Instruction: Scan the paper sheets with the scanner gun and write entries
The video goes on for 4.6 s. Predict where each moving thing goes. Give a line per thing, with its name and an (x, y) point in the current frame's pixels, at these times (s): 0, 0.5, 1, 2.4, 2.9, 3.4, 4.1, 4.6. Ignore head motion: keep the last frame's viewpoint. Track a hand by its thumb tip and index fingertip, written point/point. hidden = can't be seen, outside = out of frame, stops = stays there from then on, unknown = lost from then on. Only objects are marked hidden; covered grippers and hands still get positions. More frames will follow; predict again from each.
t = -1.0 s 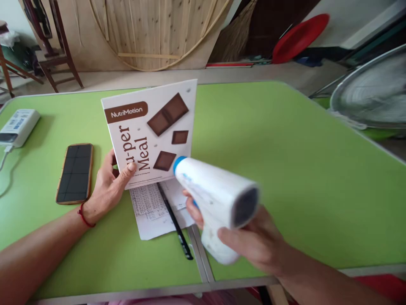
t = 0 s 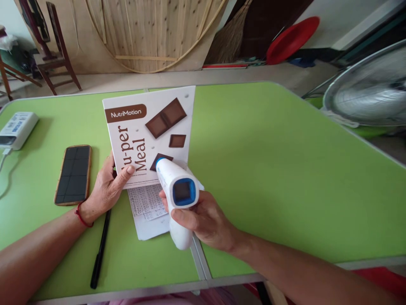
white NutriMotion Super Meal box: (150, 136) (150, 136) (151, 135) (140, 127) (137, 129) (140, 122) stops
white and blue scanner gun: (179, 197) (180, 196) (181, 197) (201, 166) stops
black pen: (101, 248) (101, 248) (101, 248) (101, 248) (99, 287) (218, 193) (227, 193) (222, 196)
left hand: (136, 165)/(137, 151) (136, 165)/(137, 152) (136, 166)/(136, 154) (127, 165)/(119, 145) (121, 168)/(95, 140) (158, 227)/(171, 218) (170, 240)/(170, 212) (170, 242)/(173, 214)
right hand: (167, 213)/(175, 215) (167, 213)/(172, 215) (166, 213)/(167, 210) (159, 216)/(143, 209) (108, 246)/(114, 246) (182, 190)/(182, 190) (181, 190)/(189, 196) (178, 191)/(185, 197)

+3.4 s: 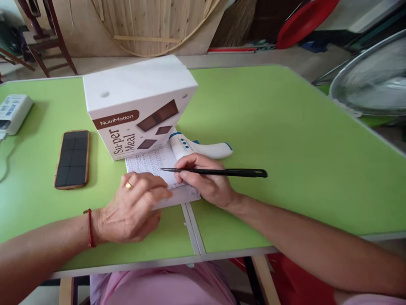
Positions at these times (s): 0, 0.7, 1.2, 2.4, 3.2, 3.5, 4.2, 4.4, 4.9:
black pen: (216, 172) (224, 173) (220, 176) (221, 177) (222, 178) (226, 173) (225, 174) stops
left hand: (155, 206)/(169, 197) (166, 219)/(168, 194) stops
right hand: (180, 172)/(180, 172) (178, 173)/(187, 178) (176, 174)/(182, 180) (177, 174)/(184, 180) stops

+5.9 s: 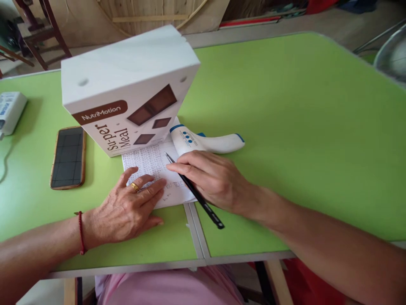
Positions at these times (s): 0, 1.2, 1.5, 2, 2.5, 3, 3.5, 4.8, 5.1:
white NutriMotion Super Meal box: (128, 93) (130, 106) (130, 113) (135, 112) (134, 112) (134, 111) (134, 112) (141, 96) (141, 96)
white and blue scanner gun: (203, 142) (185, 147) (202, 128) (171, 180) (172, 181) (172, 182) (173, 183) (204, 142) (204, 142)
black pen: (195, 192) (193, 228) (193, 228) (193, 228) (193, 228) (193, 228) (193, 228) (176, 196) (177, 179)
left hand: (164, 216)/(164, 193) (126, 150)/(106, 126) (114, 142)/(112, 132) (122, 147)/(117, 133) stops
right hand: (185, 170)/(167, 171) (193, 155)/(186, 142) (199, 145)/(201, 127) (166, 209)/(157, 192) (166, 206)/(158, 195) (169, 206)/(157, 195) (173, 205)/(163, 196) (170, 188)/(161, 176) (177, 186)/(171, 185)

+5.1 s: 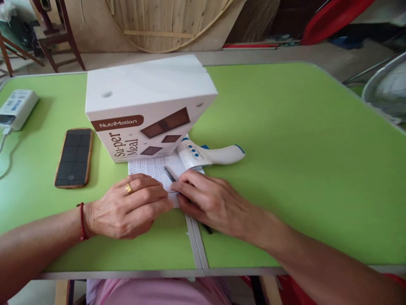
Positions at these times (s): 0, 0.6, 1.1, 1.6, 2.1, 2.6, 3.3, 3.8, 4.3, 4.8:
black pen: (178, 186) (239, 201) (233, 194) (225, 193) (226, 194) (228, 192) (228, 191) (234, 189) (233, 189) (230, 189)
left hand: (153, 215)/(171, 211) (160, 218)/(166, 197) (160, 216)/(165, 194) stops
right hand: (178, 193)/(172, 192) (198, 188)/(196, 179) (179, 181)/(176, 181) (176, 180)/(171, 180) (176, 180)/(171, 181) (178, 180)/(172, 182) (179, 178)/(174, 180) (183, 177)/(178, 180) (182, 178)/(179, 181) (180, 177)/(175, 179)

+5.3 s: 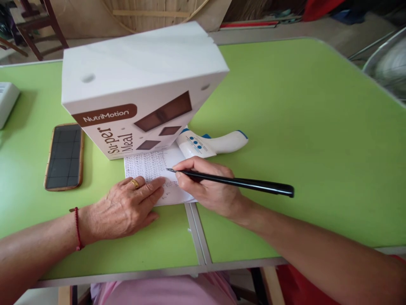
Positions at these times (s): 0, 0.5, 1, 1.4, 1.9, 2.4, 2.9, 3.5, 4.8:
white NutriMotion Super Meal box: (142, 95) (142, 95) (142, 95) (138, 101) (139, 105) (146, 129) (153, 131) (156, 128) (139, 109)
white and blue scanner gun: (207, 145) (207, 145) (207, 145) (207, 145) (191, 147) (188, 169) (181, 217) (181, 215) (228, 146)
black pen: (231, 180) (233, 180) (206, 204) (191, 205) stops
left hand: (158, 213)/(162, 190) (158, 212)/(161, 190) (155, 213)/(163, 199) (121, 149)/(90, 121) (128, 151)/(106, 126) (126, 156)/(116, 141) (131, 158)/(125, 143) (132, 159)/(125, 141) (118, 152)/(107, 128)
right hand: (178, 172)/(174, 174) (179, 171)/(175, 173) (184, 180)/(166, 180) (181, 183)/(164, 183) (200, 154)/(190, 140) unknown

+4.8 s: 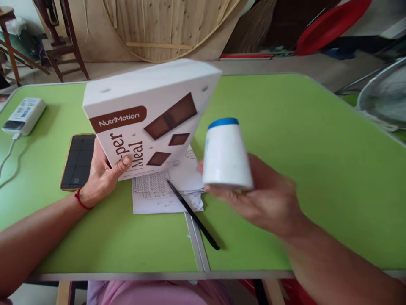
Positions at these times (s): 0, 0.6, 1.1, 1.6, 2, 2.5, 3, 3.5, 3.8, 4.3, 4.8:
white NutriMotion Super Meal box: (149, 123) (147, 114) stops
white and blue scanner gun: (226, 158) (195, 157) (207, 155) stops
black pen: (193, 215) (193, 215) (198, 207) (258, 210) (249, 199) (236, 198) stops
left hand: (130, 157)/(121, 137) (132, 155)/(115, 122) (163, 221)/(177, 185) (176, 250)/(170, 186) (179, 243)/(175, 202) stops
right hand: (204, 182)/(206, 150) (213, 161)/(197, 146) (187, 193)/(179, 194) (204, 192)/(189, 185) (188, 187)/(186, 187) (183, 185)/(181, 189) stops

